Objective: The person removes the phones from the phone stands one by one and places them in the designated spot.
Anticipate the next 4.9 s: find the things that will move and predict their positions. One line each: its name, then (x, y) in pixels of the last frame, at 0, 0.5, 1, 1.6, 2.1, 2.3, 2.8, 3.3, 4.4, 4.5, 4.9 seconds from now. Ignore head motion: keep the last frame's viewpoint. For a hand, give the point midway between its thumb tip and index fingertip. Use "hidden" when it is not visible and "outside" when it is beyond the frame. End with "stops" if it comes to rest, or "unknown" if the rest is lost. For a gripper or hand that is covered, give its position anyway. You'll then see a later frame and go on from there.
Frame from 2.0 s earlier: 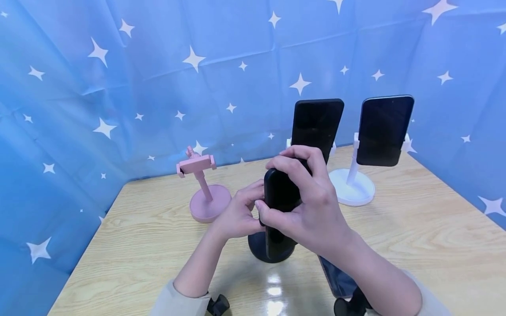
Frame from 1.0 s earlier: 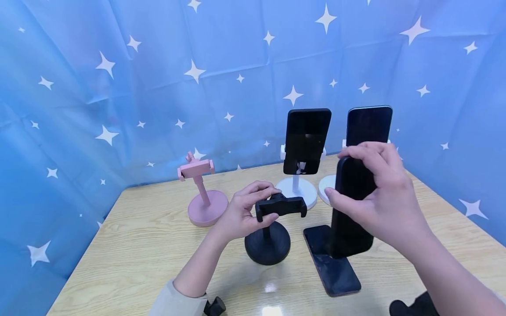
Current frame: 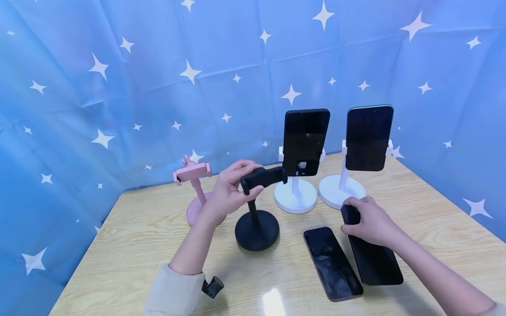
black smartphone: (372, 248) (368, 251) (365, 250) (366, 254) (365, 253) (364, 253) (364, 256) (363, 256) stops
black phone stand: (254, 210) (247, 186) (244, 184) stops
left hand: (269, 179) (263, 156) (262, 160) (254, 160) (251, 160) (251, 160) (252, 160) (251, 160) (263, 185) (269, 186) (288, 170)
right hand: (349, 217) (346, 226) (344, 228) (344, 233) (342, 233) (341, 233) (340, 234) (341, 233) (340, 231) (337, 228) (327, 183)

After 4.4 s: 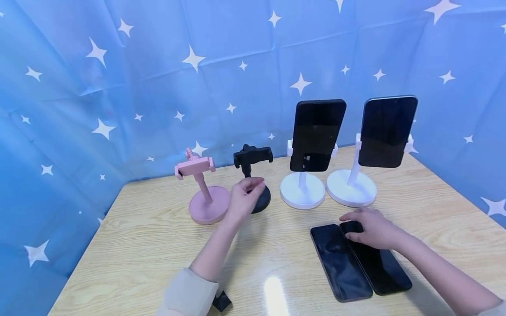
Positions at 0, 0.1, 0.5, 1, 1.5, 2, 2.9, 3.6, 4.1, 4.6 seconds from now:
large phone in black case: (316, 135) (316, 135) (316, 135) (317, 136) (319, 138) (316, 143) (304, 154) (288, 186) (292, 190) (291, 190)
white phone stand: (303, 176) (303, 176) (303, 176) (305, 177) (303, 178) (304, 181) (291, 201) (279, 228) stops
left hand: (270, 181) (276, 182) (297, 166) (298, 147) (301, 149) (297, 154) (279, 170) (267, 202) (269, 206) (270, 207)
right hand: (350, 230) (347, 227) (338, 180) (336, 149) (336, 152) (334, 158) (325, 176) (313, 201) stops

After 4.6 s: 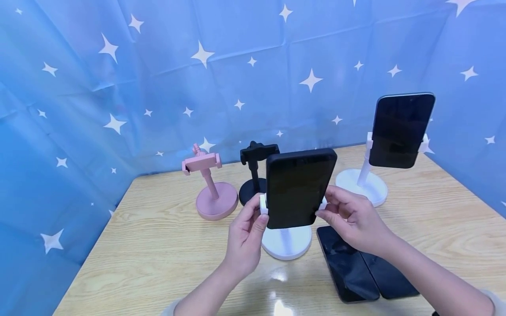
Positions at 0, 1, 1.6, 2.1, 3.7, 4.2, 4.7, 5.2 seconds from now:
large phone in black case: (297, 189) (298, 189) (293, 187) (292, 186) hidden (310, 206) (375, 215) (419, 252)
white phone stand: (285, 229) (281, 229) (279, 228) (279, 229) (274, 222) (280, 218) (284, 215) (292, 203)
left hand: (275, 205) (291, 194) (287, 203) (284, 206) (290, 206) (297, 195) (305, 187) (318, 172)
right hand: (321, 205) (295, 175) (283, 163) (281, 163) unknown

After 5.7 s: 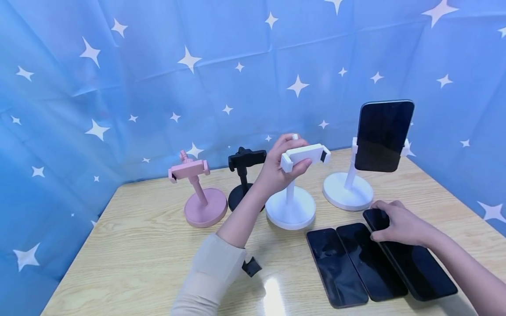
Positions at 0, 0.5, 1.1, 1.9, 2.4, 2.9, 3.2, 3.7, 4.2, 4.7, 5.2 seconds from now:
white phone stand: (290, 186) (292, 178) (289, 175) stops
left hand: (316, 155) (319, 145) (315, 145) (314, 145) (313, 145) (311, 146) (307, 145) (302, 145) (299, 160) (313, 186) (334, 176)
right hand: (377, 223) (378, 224) (379, 224) (379, 225) (379, 223) (379, 223) (380, 223) (379, 223) (381, 224) (374, 234) (388, 191)

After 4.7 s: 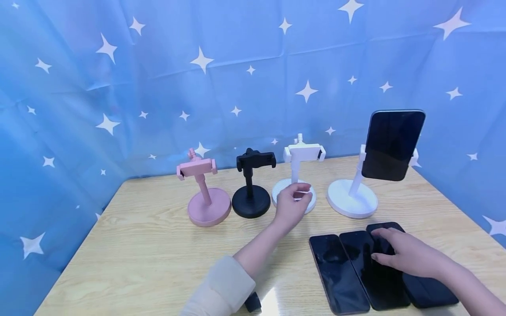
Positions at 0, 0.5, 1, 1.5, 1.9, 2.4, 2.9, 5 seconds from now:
phone with light blue edges: (391, 145) (391, 145) (392, 145) (392, 145) (389, 146) (396, 142) (375, 165) (304, 206)
white phone stand: (357, 181) (357, 181) (357, 181) (357, 181) (356, 182) (356, 183) (333, 206) (281, 240)
left hand: (319, 190) (341, 181) (357, 155) (370, 150) (369, 150) (370, 151) (347, 178) (299, 211)
right hand: (378, 242) (394, 199) (417, 160) (414, 154) (411, 159) (420, 153) (401, 176) (307, 203)

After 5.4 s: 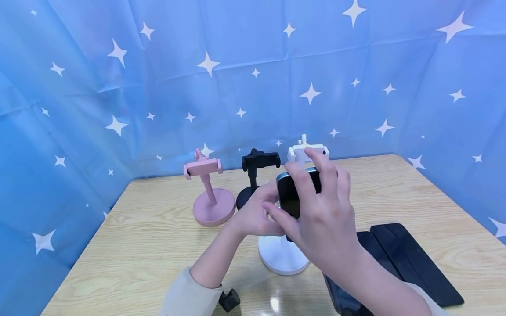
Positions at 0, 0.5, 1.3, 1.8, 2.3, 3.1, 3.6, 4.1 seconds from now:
phone with light blue edges: (305, 203) (305, 203) (303, 202) (301, 202) (304, 204) (313, 214) (315, 226) (342, 235)
right hand: (281, 185) (294, 181) (290, 180) (288, 180) (294, 181) (308, 192) (311, 198) (336, 206)

